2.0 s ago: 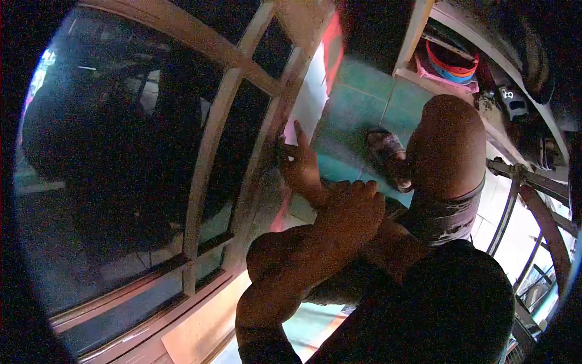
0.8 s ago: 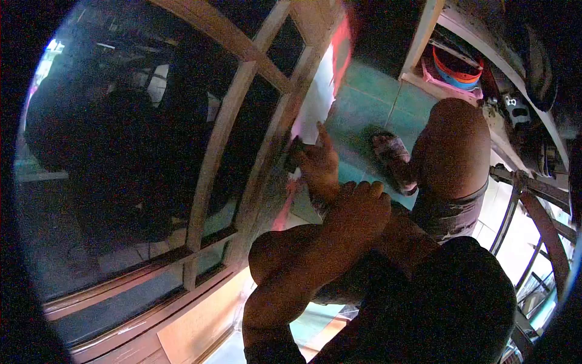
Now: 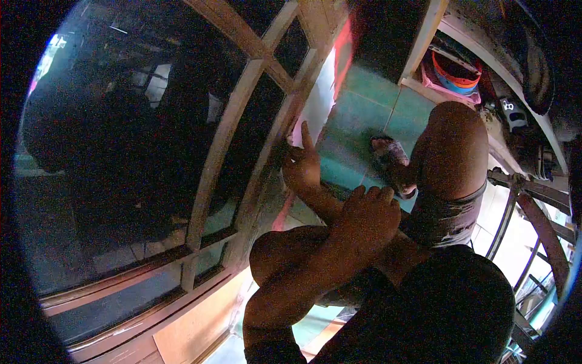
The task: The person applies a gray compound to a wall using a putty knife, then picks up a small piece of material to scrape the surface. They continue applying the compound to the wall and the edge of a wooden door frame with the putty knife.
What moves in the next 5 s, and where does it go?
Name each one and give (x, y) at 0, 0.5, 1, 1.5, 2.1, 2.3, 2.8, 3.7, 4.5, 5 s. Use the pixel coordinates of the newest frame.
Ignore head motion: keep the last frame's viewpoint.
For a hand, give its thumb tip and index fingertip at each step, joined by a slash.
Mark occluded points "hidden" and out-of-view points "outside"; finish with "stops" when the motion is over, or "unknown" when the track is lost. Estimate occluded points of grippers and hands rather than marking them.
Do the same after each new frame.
small dark putty knife: (287, 153) (310, 157) (307, 155) (304, 155) (288, 156) (307, 147) (297, 159) (301, 153) (297, 165) (301, 155)
left hand: (389, 220)/(387, 211) (379, 217)/(376, 209) (378, 219)/(375, 211) (377, 221)/(373, 215) (383, 222)/(380, 217) (378, 224)/(375, 219) (384, 222)/(380, 214) (377, 224)/(376, 215) (381, 224)/(380, 215) (382, 222)/(378, 217)
right hand: (289, 156)/(302, 126) (320, 150)/(328, 139) (316, 158)/(316, 154) (308, 160)/(306, 154) (296, 165)/(294, 157) (307, 153)/(312, 141) (304, 168)/(313, 143) (309, 159)/(320, 135) (301, 165)/(314, 146) (307, 158)/(307, 151)

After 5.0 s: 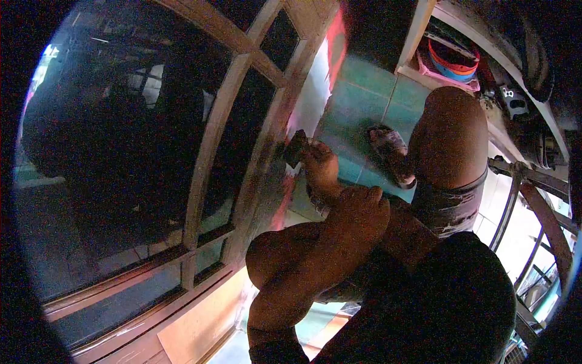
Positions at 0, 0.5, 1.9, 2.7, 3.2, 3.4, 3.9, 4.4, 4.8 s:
small dark putty knife: (296, 148) (285, 151) (295, 152) (296, 156) (311, 127) (304, 136) (308, 127) (331, 108) (302, 152)
left hand: (379, 215)/(375, 209) (377, 222)/(375, 214) (376, 219)/(374, 211) (372, 216)/(370, 212) (375, 216)/(375, 207) (372, 215)/(372, 206) (371, 205)/(372, 195) (365, 200)/(363, 190) (401, 214)/(399, 202)
right hand: (302, 151)/(302, 144) (283, 157)/(293, 138) (299, 152)/(319, 128) (298, 154)/(305, 137) (317, 128)/(309, 126) (313, 137)/(307, 135) (323, 130)/(320, 127) (340, 111)/(341, 107) (302, 154)/(302, 156)

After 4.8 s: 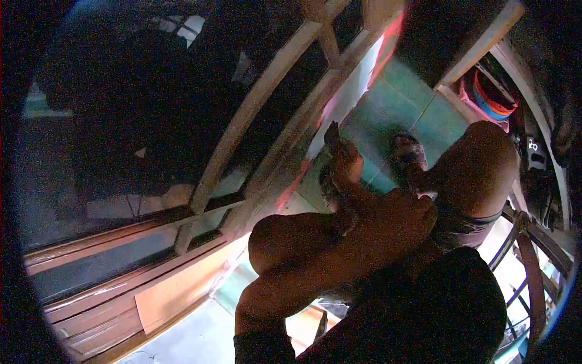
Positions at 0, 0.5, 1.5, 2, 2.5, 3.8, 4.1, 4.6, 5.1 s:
small dark putty knife: (333, 139) (306, 154) (322, 156) (288, 174) (303, 156) (314, 148) (322, 149) (314, 151) (317, 143)
left hand: (422, 228)/(424, 216) (420, 236)/(420, 219) (410, 223)/(411, 214) (420, 238)/(420, 217) (419, 225)/(422, 212) (422, 221)/(427, 204) (412, 225)/(416, 209) (422, 229)/(425, 211) (423, 223)/(427, 206)
right hand: (334, 141)/(331, 143) (303, 165)/(304, 159) (325, 167)/(327, 159) (291, 187)/(291, 172) (319, 154)/(312, 150) (309, 152)/(312, 144) (313, 159)/(319, 147) (311, 157)/(312, 137) (326, 148)/(321, 142)

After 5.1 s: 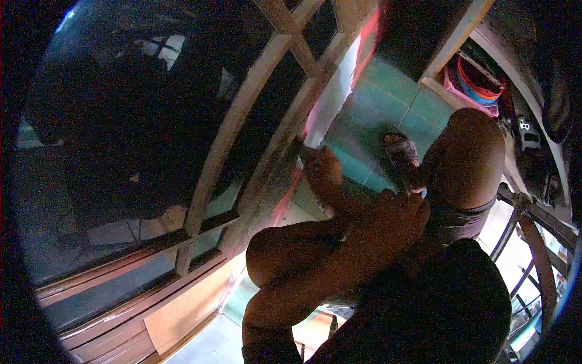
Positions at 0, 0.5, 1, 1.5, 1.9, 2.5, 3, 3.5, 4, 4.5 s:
small dark putty knife: (305, 152) (311, 145) (315, 146) (301, 144) (299, 140) (298, 139) (316, 147) (300, 143) (299, 140) (325, 149)
right hand: (315, 156)/(309, 150) (323, 143)/(315, 142) (319, 149)/(320, 144) (300, 146)/(303, 139) (299, 146)/(299, 146) (298, 141)/(298, 143) (319, 150)/(321, 148) (300, 145)/(303, 137) (298, 144)/(297, 139) (327, 147)/(329, 142)

